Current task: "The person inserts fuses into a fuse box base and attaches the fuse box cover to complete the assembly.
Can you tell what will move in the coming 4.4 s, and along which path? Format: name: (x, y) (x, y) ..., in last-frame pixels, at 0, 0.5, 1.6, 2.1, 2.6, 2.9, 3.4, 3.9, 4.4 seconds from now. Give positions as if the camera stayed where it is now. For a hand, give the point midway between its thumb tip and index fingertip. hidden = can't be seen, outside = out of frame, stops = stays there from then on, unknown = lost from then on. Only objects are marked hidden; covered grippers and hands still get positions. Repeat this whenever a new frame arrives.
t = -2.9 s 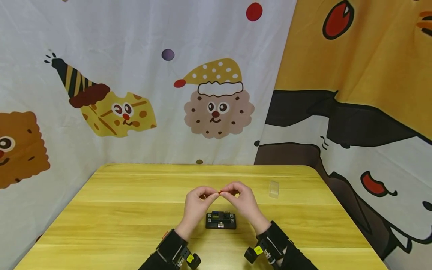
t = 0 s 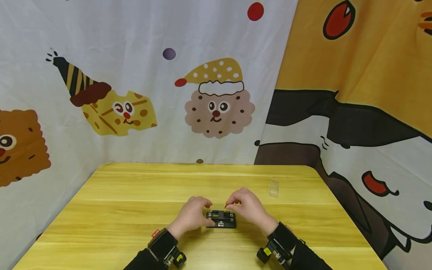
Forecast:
small red fuse: (226, 205) (226, 211) (226, 214) stops
right hand: (228, 208) (228, 214) (227, 217) stops

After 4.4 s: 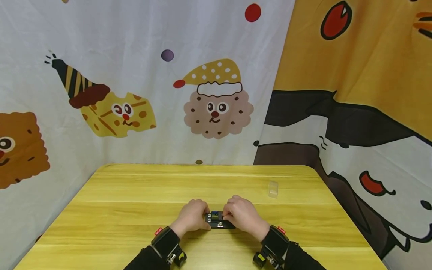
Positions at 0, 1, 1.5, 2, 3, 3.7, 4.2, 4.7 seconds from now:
right hand: (225, 219) (226, 219) (226, 219) (226, 219) (238, 209) (258, 197) (271, 190) (276, 189)

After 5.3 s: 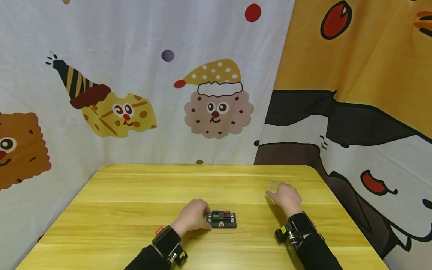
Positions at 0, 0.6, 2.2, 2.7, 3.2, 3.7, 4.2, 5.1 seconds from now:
clear plastic fuse box cover: (274, 187) (274, 187) (254, 190) (238, 198) (227, 207) (222, 211) stops
right hand: (276, 195) (278, 194) (259, 194) (243, 202) (233, 208) (228, 212) stops

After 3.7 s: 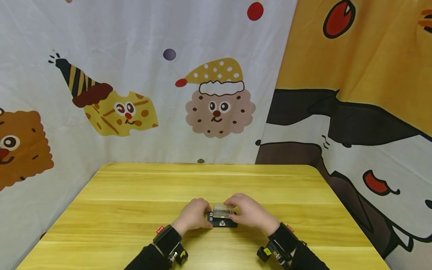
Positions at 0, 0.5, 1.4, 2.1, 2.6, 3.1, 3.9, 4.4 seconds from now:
left hand: (212, 222) (213, 222) (212, 222) (214, 218) (218, 212) stops

